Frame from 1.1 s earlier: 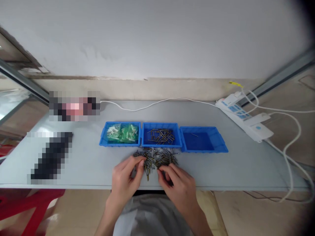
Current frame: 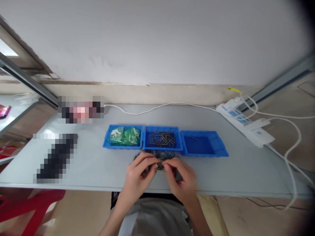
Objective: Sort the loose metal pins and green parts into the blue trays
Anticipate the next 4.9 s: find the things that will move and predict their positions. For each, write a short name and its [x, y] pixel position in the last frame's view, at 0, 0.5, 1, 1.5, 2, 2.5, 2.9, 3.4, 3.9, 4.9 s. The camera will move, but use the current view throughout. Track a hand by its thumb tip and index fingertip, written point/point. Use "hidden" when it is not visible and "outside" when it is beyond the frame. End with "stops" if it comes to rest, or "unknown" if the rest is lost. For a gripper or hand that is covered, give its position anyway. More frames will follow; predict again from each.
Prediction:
small metal pin: hidden hidden hidden hidden hidden [180, 168] [161, 163] [161, 161] [158, 162] hidden
left hand: [155, 164]/[160, 163] [154, 163]/[158, 163] [155, 163]/[159, 164] [144, 157]/[148, 158] [146, 157]/[148, 158] [146, 157]/[149, 159] [160, 164]/[163, 163] [156, 163]/[161, 162] [155, 163]/[162, 161] [151, 159]/[155, 160]
right hand: [166, 165]/[162, 166] [163, 164]/[160, 164] [160, 164]/[158, 165] [169, 161]/[166, 157] [181, 177]/[181, 167] [185, 174]/[185, 180] [164, 163]/[163, 168] [166, 163]/[162, 162] [161, 165]/[160, 162] [178, 176]/[177, 169]

